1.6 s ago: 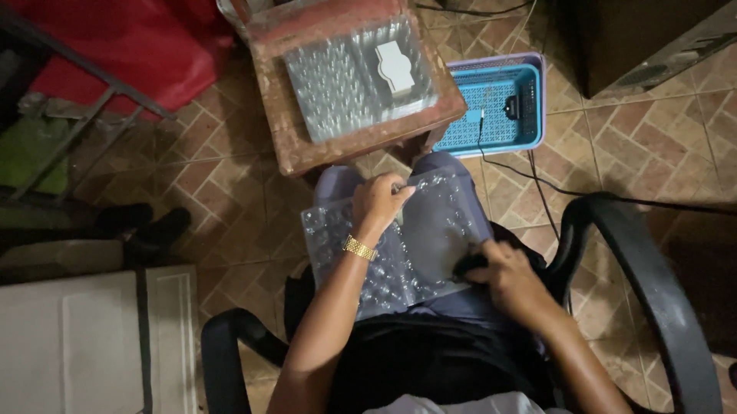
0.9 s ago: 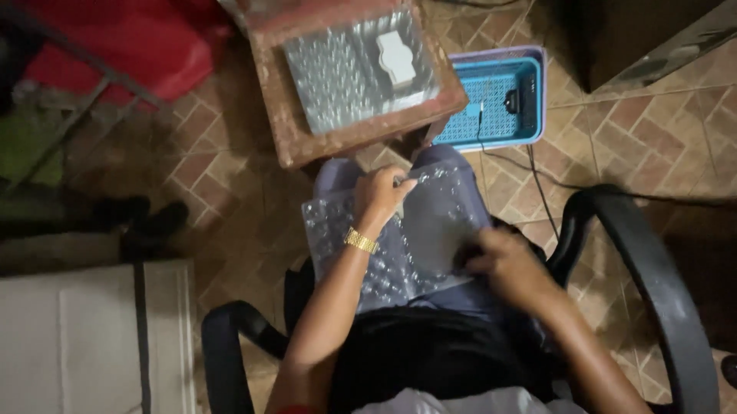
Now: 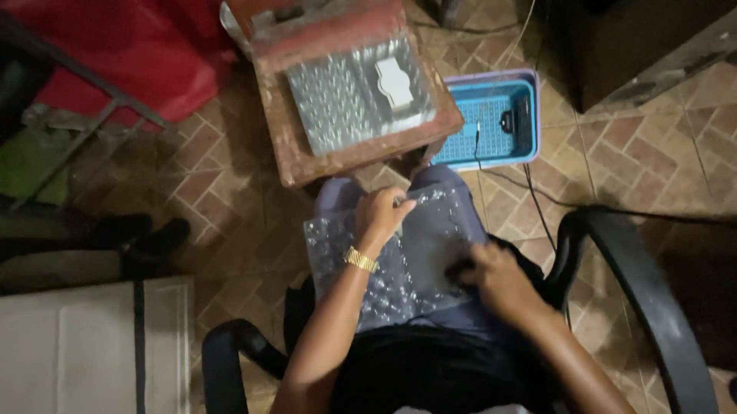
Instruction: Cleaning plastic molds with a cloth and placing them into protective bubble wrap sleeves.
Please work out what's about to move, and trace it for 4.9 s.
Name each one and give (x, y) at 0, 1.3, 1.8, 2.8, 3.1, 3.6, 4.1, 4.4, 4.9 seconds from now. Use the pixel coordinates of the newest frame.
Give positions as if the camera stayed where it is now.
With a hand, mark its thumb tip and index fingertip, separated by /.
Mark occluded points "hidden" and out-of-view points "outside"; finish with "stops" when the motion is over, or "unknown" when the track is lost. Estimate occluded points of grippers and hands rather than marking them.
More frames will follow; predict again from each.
black cloth: (461, 273) (451, 242) (442, 232) (444, 239) (447, 256) (456, 245) (457, 246) (470, 280) (463, 271)
right hand: (475, 277)/(464, 285) (463, 251)/(453, 251) (454, 243)/(444, 241) (452, 250)/(445, 248) (453, 266)/(448, 264) (469, 258)/(460, 254) (469, 257)/(460, 254) (482, 300)/(472, 294) (476, 288)/(466, 281)

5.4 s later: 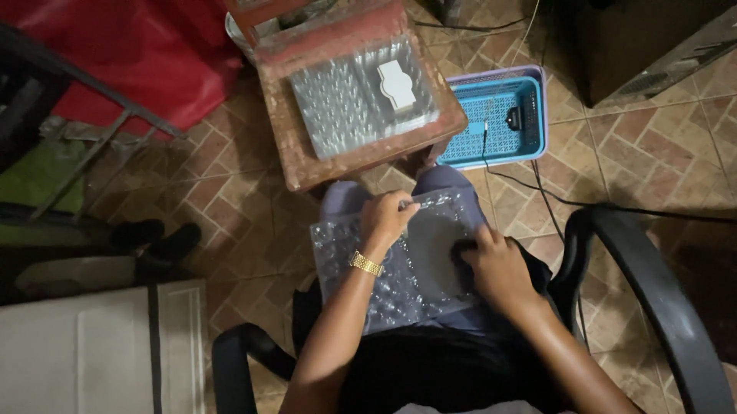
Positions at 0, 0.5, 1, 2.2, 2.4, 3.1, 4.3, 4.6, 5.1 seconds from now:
black cloth: (463, 252) (449, 240) (439, 243) (479, 284) (475, 285) (465, 294) (449, 280) (460, 289) (504, 260)
left hand: (417, 206)/(412, 204) (416, 205)/(411, 201) (415, 206)/(410, 200) (418, 208)/(412, 205) (420, 208)/(415, 206) (421, 208)/(415, 206) (420, 207)/(415, 203) (421, 209)/(416, 206) (427, 206)/(427, 194)
right hand: (474, 261)/(466, 259) (452, 248)/(452, 249) (443, 249)/(441, 252) (497, 296)/(484, 295) (497, 304)/(482, 298) (482, 297)/(464, 309) (456, 294)/(450, 298) (473, 301)/(465, 303) (487, 272)/(502, 252)

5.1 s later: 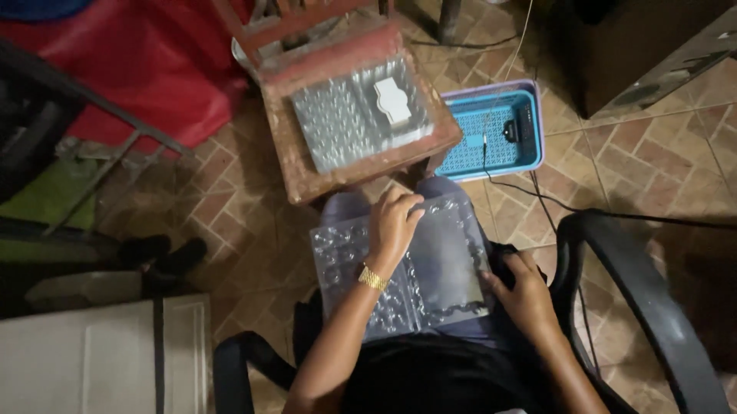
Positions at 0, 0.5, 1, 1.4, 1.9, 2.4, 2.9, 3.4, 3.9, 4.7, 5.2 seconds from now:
clear plastic clamshell mold tray: (403, 267) (408, 273) (409, 259) (394, 252) (304, 221) (135, 230) (122, 218) (361, 181) (402, 213) (408, 258) (408, 262)
black cloth: (500, 265) (502, 257) (489, 261) (488, 256) (483, 256) (486, 253) (487, 255) (491, 250) (546, 234) (479, 270) (474, 282)
left hand: (422, 212)/(422, 201) (424, 215)/(422, 205) (415, 193)/(421, 189) (386, 215)/(394, 215) (258, 159)/(267, 150) (174, 190)/(167, 186) (164, 162)/(162, 158) (320, 138)/(334, 121) (383, 144)/(402, 141) (416, 212)/(417, 208) (419, 215)/(419, 210)
right hand: (483, 276)/(497, 257) (489, 262)/(482, 268) (466, 279)/(476, 254) (474, 265)/(488, 257) (474, 269)/(484, 245) (475, 265)/(487, 240) (478, 266)/(490, 240) (482, 265)/(491, 246) (544, 235)/(551, 250) (472, 288)/(485, 282) (466, 304)/(480, 299)

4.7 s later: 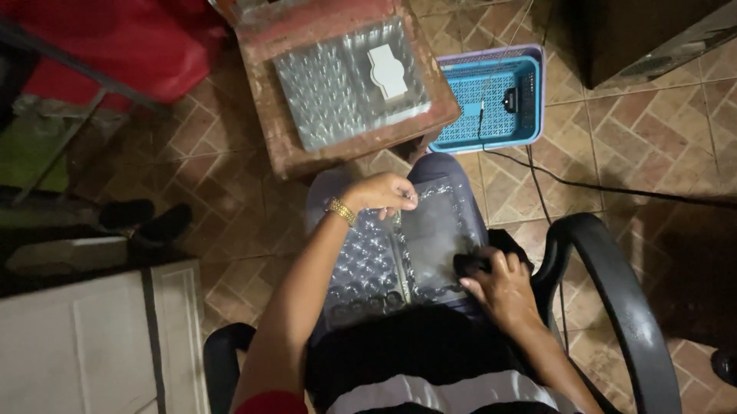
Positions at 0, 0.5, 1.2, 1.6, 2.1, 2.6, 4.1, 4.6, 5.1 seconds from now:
black cloth: (470, 266) (464, 276) (445, 241) (436, 236) (425, 234) (428, 212) (452, 203) (453, 232) (469, 273)
left hand: (412, 207)/(412, 201) (414, 209)/(414, 203) (412, 210)/(412, 202) (411, 210)/(411, 202) (415, 205)/(411, 206) (414, 182)/(408, 204) (412, 212)/(413, 205) stops
right hand: (462, 284)/(475, 277) (455, 298)/(468, 291) (438, 260)/(453, 256) (432, 255)/(443, 252) (433, 251)/(442, 251) (420, 232)/(433, 225) (439, 220)/(448, 205) (444, 245)/(454, 240) (462, 292)/(468, 287)

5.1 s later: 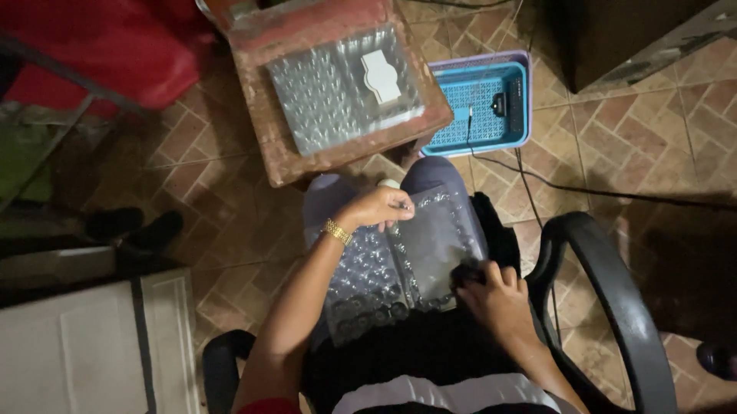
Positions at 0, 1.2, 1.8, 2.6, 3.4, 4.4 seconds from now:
black cloth: (466, 275) (464, 269) (456, 252) (421, 255) (424, 226) (423, 241)
right hand: (460, 294)/(466, 289) (456, 290)/(467, 286) (449, 267)/(457, 264) (419, 277)/(427, 270) (420, 249)/(428, 242) (426, 262)/(427, 255)

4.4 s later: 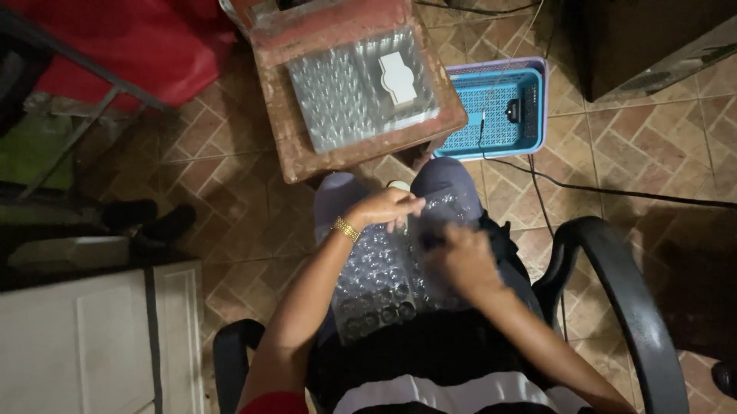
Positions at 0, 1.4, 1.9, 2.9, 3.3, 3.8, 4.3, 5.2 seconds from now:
clear plastic clamshell mold tray: (409, 262) (401, 224) (405, 221) (406, 222) (405, 221) (410, 223) (409, 226) (404, 235)
black cloth: (433, 239) (461, 222) (477, 217) (446, 242) (441, 236) (471, 228) (485, 237) (468, 256)
left hand: (421, 202)/(416, 213) (414, 173)/(413, 166) (412, 170)/(411, 167) (410, 167)/(409, 163) (408, 169)/(407, 164) (404, 171)/(404, 165) (408, 166)/(405, 172) (315, 202)/(325, 218)
right hand: (435, 260)/(436, 253) (448, 241)/(465, 235) (468, 234)/(476, 224) (435, 260)/(448, 259) (432, 256)/(448, 251) (468, 234)/(467, 235) (487, 246)/(484, 239) (478, 264)/(470, 254)

